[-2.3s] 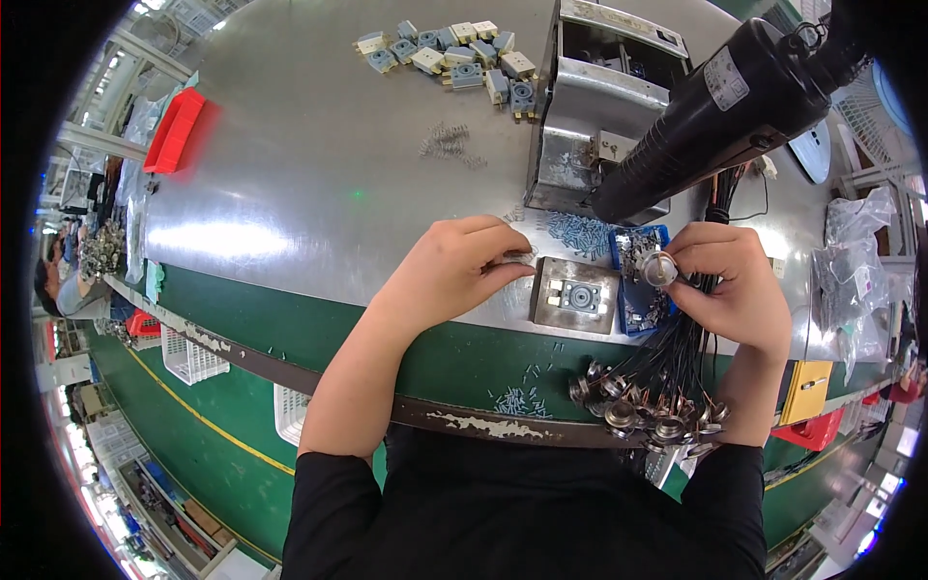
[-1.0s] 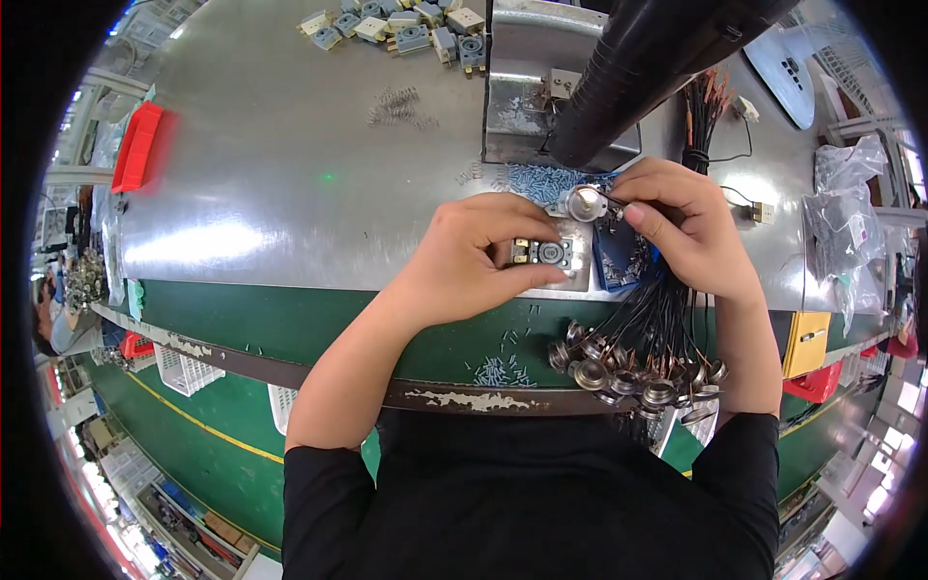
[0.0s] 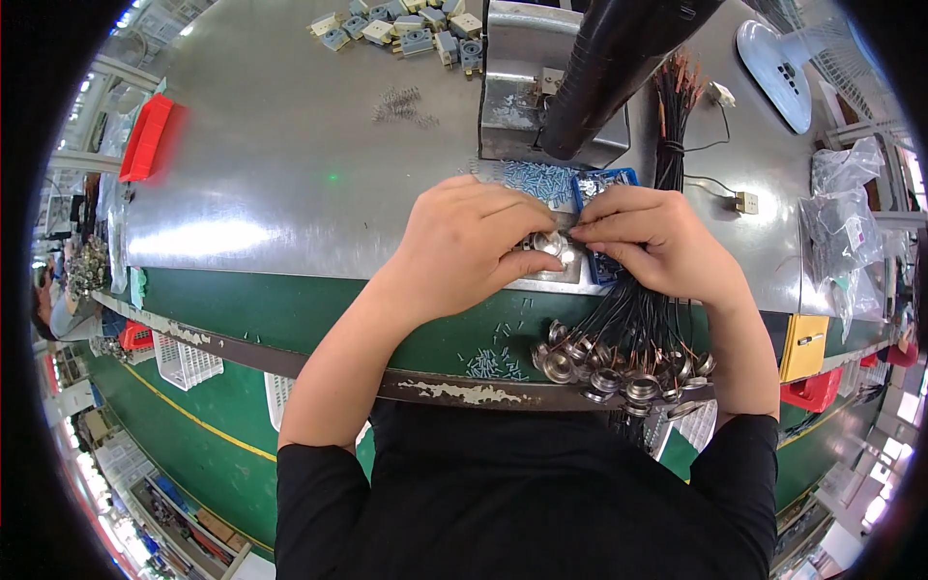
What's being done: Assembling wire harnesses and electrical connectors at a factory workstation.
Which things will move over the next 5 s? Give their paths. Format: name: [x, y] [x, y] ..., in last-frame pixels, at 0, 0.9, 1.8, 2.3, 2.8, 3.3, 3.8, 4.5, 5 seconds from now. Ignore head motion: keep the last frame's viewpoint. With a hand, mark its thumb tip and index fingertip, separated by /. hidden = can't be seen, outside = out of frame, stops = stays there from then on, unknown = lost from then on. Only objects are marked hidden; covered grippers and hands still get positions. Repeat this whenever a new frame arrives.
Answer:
black electric screwdriver: [616, 58] [616, 58] [616, 58] [616, 58] [616, 58] [616, 58] [707, 8] [700, 11] [737, 147]
left hand: [552, 266]/[540, 228] [545, 267]/[557, 231] [545, 264]/[552, 230] [545, 265]/[544, 232] [544, 265]/[552, 226] [542, 262]/[562, 228] stops
right hand: [601, 245]/[581, 233] [596, 252]/[575, 238] [587, 232]/[577, 221] [577, 237]/[567, 210] [571, 237]/[569, 212] [706, 61]/outside unknown

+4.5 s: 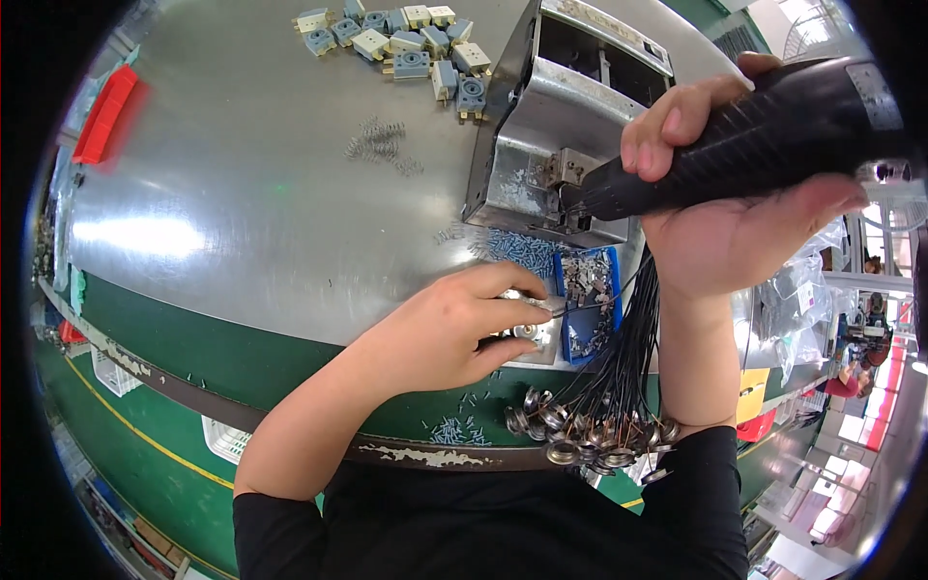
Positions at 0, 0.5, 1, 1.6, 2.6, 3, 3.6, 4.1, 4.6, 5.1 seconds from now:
black electric screwdriver: [754, 138] [754, 298] [740, 316] [727, 349] [747, 127] [759, 128] [718, 274] [700, 304] [696, 327] [734, 173]
grey and cream switch block: [522, 333] [519, 334] [510, 340] [511, 338] [522, 329] [525, 335] [502, 338] [510, 342] [518, 347] [526, 351]
left hand: [522, 350]/[547, 319] [522, 343]/[547, 313] [529, 344]/[543, 316] [531, 342]/[546, 314] [523, 347]/[543, 314] [528, 350]/[542, 318] [529, 343]/[533, 312] [532, 347]/[528, 320] [531, 344]/[528, 320] [530, 350]/[552, 323]
right hand: [866, 233]/[683, 22] [850, 450]/[734, 125] [813, 440]/[712, 174] [778, 476]/[708, 230] [839, 129]/[714, 46] [864, 227]/[728, 46] [820, 419]/[652, 90] [761, 462]/[627, 221] [719, 491]/[595, 239] [841, 269]/[690, 77]

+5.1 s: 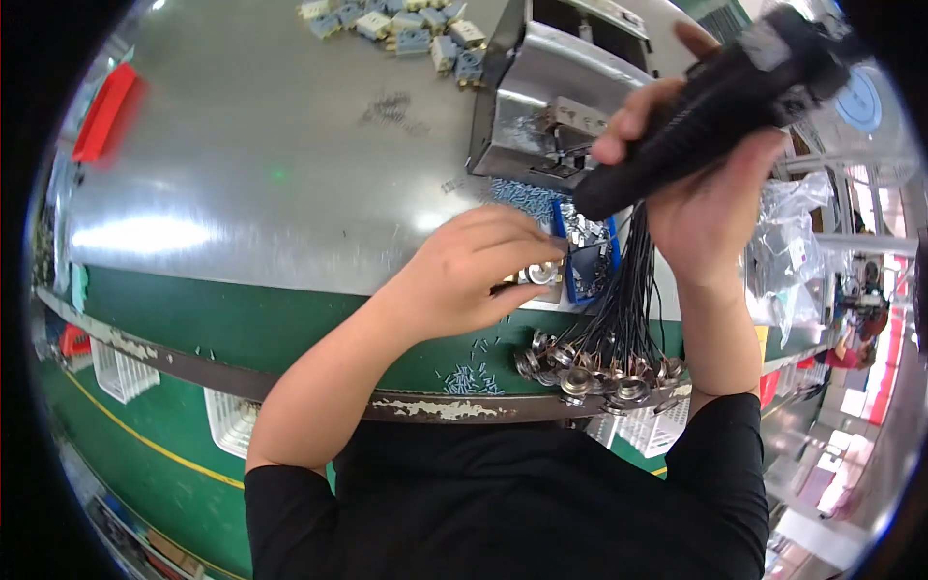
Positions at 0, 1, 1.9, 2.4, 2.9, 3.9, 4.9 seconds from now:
black electric screwdriver: [710, 113] [608, 75] stops
grey and cream switch block: [536, 274] [538, 262] [688, 110] [702, 123] stops
left hand: [538, 287]/[557, 256] [540, 275]/[541, 240] [553, 408]/[560, 378] [566, 402]/[562, 375] [569, 402]/[533, 376] [568, 389]/[540, 373] [645, 273]/[631, 267]
right hand: [800, 146]/[660, 29] [566, 289]/[568, 243] [704, 104]/[702, 126] [648, 249]/[661, 256] [636, 256]/[647, 249] [647, 244]/[639, 230] [645, 253]/[648, 228]

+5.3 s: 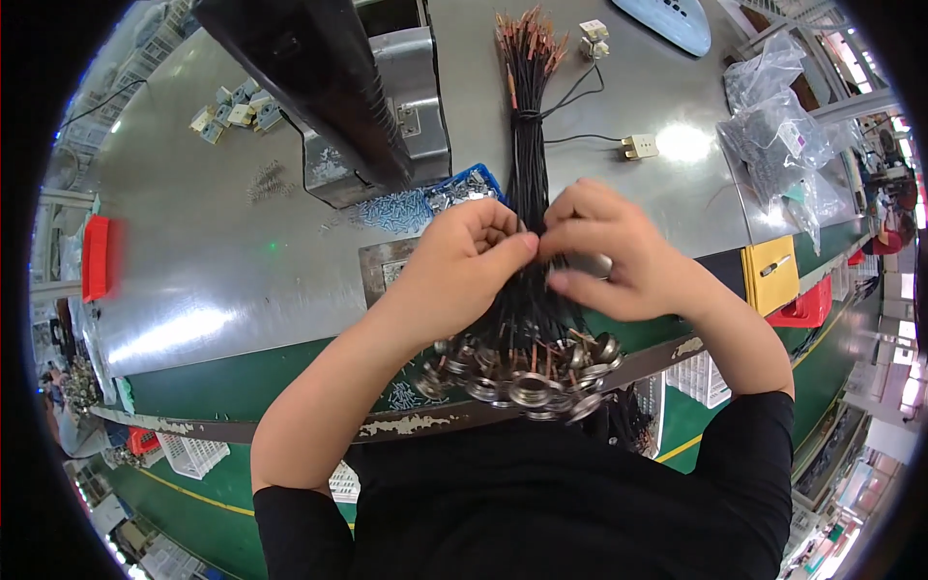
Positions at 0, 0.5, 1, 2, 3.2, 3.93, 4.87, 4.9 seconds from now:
metal disc with black lead: hidden hidden hidden hidden [546, 372] [545, 436] [302, 306] [300, 303]
left hand: [536, 247]/[525, 246] [509, 267]/[494, 260] [515, 281]/[494, 268] [528, 304]/[504, 267] [547, 275]/[540, 257] [510, 290]/[549, 270] [320, 308]/[314, 296] [314, 298]/[307, 288]
right hand: [559, 266]/[555, 245] [562, 355]/[553, 315] [579, 368]/[578, 320] [586, 333]/[572, 319] [587, 367]/[615, 323] [599, 354]/[613, 320] [396, 311]/[358, 285] [390, 306]/[358, 287]

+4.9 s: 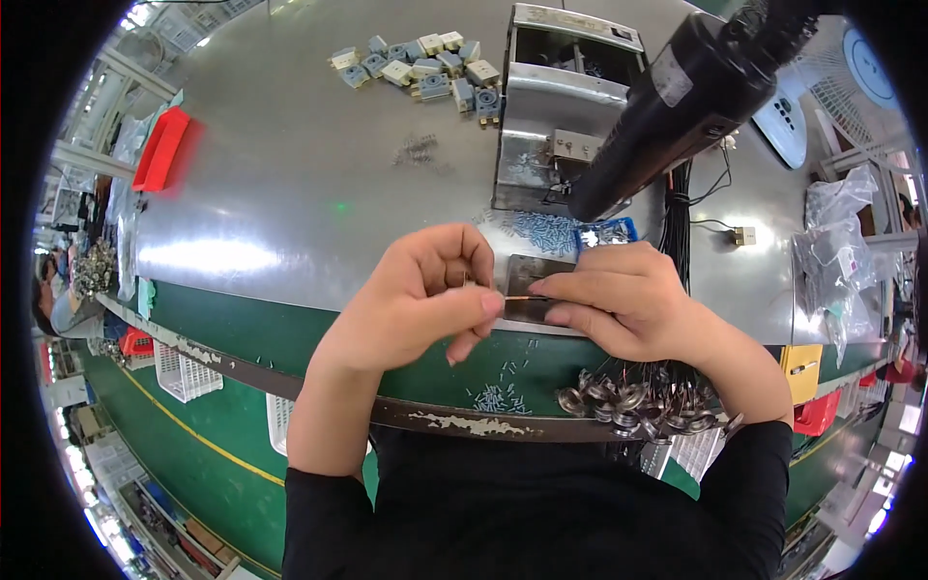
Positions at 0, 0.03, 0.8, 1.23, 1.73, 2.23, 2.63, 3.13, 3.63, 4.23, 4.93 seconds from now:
metal disc with black lead: [467, 290] [465, 287] [521, 297] [542, 319] [549, 323] [525, 273] [528, 272] [652, 312] [662, 323] [673, 336] [761, 313]
grey and cream switch block: [344, 59] [344, 59] [344, 59] [344, 59] [344, 59] [344, 59] [344, 59] [344, 59] [344, 67] [326, 196] [527, 296]
left hand: [498, 300]/[486, 286] [493, 288]/[480, 276] [511, 299]/[554, 268] [534, 342]/[547, 303] [556, 358]/[558, 324] [528, 266]/[538, 262] [532, 276]/[542, 254] [325, 96]/[326, 71] [338, 66]/[347, 52] [291, 216]/[323, 174] [524, 325]/[532, 273]
right hand: [554, 323]/[533, 290] [551, 317]/[533, 291] [579, 303]/[565, 282] [564, 331]/[589, 312] [557, 322]/[565, 297] [582, 308]/[534, 249] [576, 294]/[536, 249] [624, 303]/[610, 270] [628, 298]/[627, 281] [630, 260]/[629, 251] [650, 242]/[646, 230]

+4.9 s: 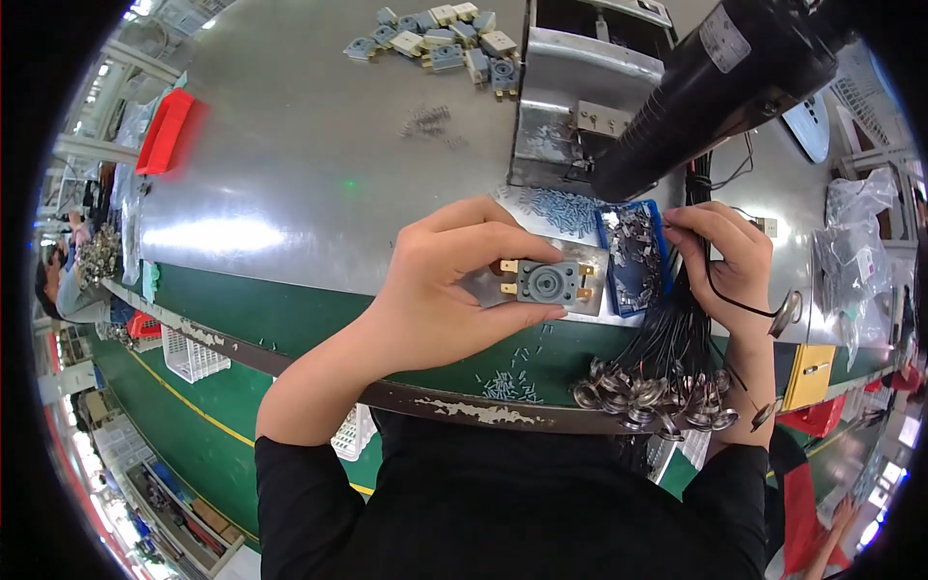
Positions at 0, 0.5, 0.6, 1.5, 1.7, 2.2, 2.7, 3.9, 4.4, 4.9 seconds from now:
metal disc with black lead: [786, 313] [780, 331] [776, 332] [682, 356] [688, 327] [711, 285] [593, 250] [569, 277] stops
grey and cream switch block: [548, 281] [572, 279] [571, 279] [566, 277] stops
small coil spring: hidden hidden hidden [491, 193] [491, 194] [566, 276] [568, 276] hidden hidden hidden
left hand: [543, 311]/[554, 256] [558, 295]/[572, 262] [555, 307]/[576, 276] [481, 201]/[481, 188] [479, 191]/[493, 174] [562, 290]/[570, 269] [570, 296]/[573, 246] [564, 297]/[580, 262] stops
right hand: [677, 230]/[673, 217] [682, 243]/[674, 231] [681, 245]/[673, 233] [672, 345]/[661, 342] [714, 373]/[678, 363] [709, 299]/[694, 275] [634, 262]/[619, 257] [615, 288]/[603, 276] [626, 275]/[601, 262] [625, 262]/[602, 244]

